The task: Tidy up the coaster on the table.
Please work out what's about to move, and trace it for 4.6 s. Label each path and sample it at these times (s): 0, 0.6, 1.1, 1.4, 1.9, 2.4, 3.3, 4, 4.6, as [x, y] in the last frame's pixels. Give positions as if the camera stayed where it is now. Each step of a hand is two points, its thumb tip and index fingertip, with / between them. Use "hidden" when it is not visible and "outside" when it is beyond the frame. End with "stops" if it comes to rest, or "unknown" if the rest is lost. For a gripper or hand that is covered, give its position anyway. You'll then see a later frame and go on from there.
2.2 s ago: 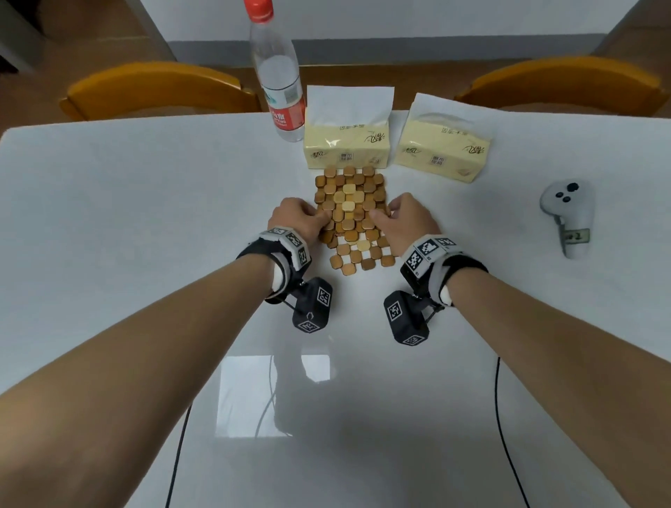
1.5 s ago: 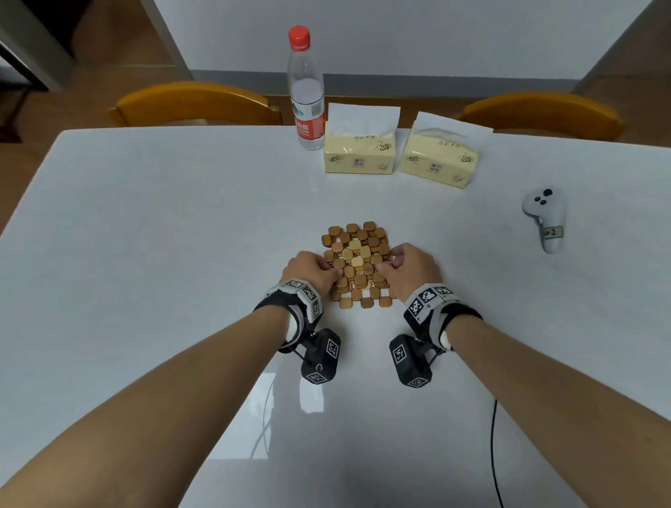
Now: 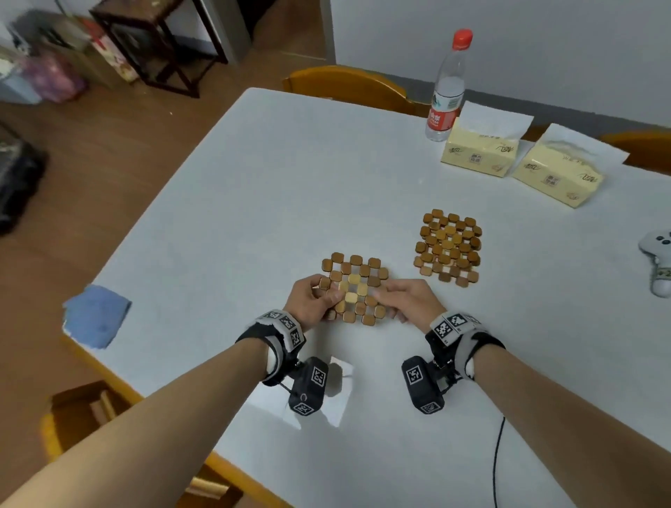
brown wooden tile coaster with pale centre: [353, 288] [278, 278] [201, 242] [168, 219] [160, 217] [174, 213] [213, 221] stops
left hand: [340, 294]/[336, 293] [189, 301]/[190, 290] [152, 274]/[147, 235] [143, 278]/[144, 229] [137, 276]/[146, 229] [136, 276]/[146, 229] [137, 270]/[144, 233] [236, 258]/[242, 221] [364, 329]/[367, 292]
right hand: [375, 290]/[374, 297] [298, 289]/[298, 283] [219, 254]/[216, 255] [191, 228]/[186, 232] [168, 231]/[191, 208] [180, 234]/[199, 206] [208, 238]/[221, 208] [370, 307]/[390, 283] [511, 376]/[513, 356]

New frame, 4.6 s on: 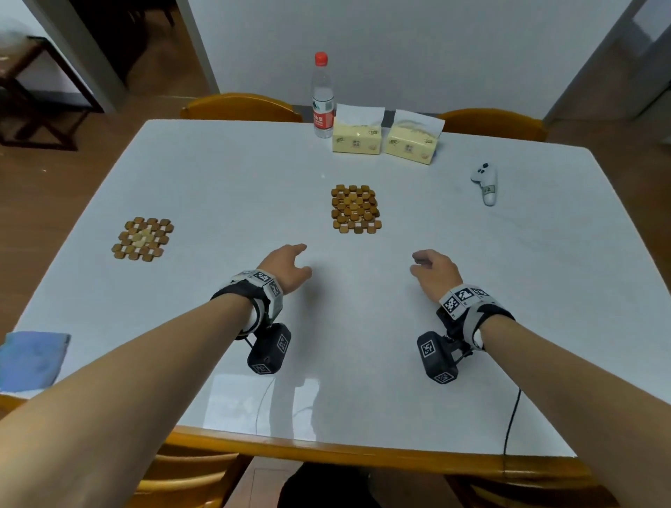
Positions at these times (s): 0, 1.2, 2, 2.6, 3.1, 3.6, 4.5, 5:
golden wooden tile coaster: [354, 205] [355, 192] [371, 192] [350, 247] [358, 249] stops
brown wooden tile coaster with pale centre: hidden [360, 183] [360, 183] [360, 183] [360, 183] [360, 183] [361, 179] [383, 195]
left hand: [307, 268]/[302, 244] [347, 214]/[333, 200] [349, 187]/[348, 207] [337, 250]/[336, 248] [338, 249]/[333, 245] [332, 239]/[334, 241] [332, 192]/[335, 193] [329, 208]/[336, 211]
right hand: [414, 268]/[413, 257] [366, 194]/[377, 194] [391, 196]/[390, 195] [372, 254]/[370, 254] [376, 259]/[382, 257] [383, 243]/[384, 250] [367, 197]/[381, 199] [394, 209]/[406, 209]

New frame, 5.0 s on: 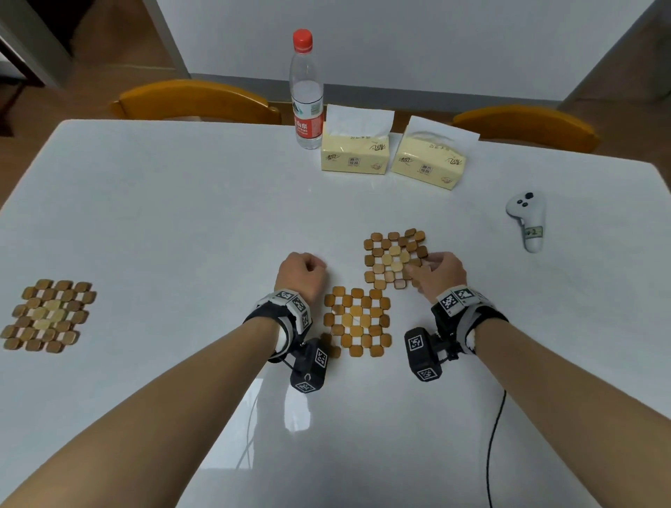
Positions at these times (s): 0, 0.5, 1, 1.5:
brown wooden tile coaster with pale centre: [395, 259] [562, 337] [661, 379] [658, 373]
left hand: [317, 266]/[327, 267] [412, 323]/[413, 312] [515, 377]/[503, 327] [517, 378]/[509, 317]
right hand: [407, 265]/[423, 262] [563, 324]/[554, 333] [641, 363]/[630, 371] [602, 368]/[629, 345]

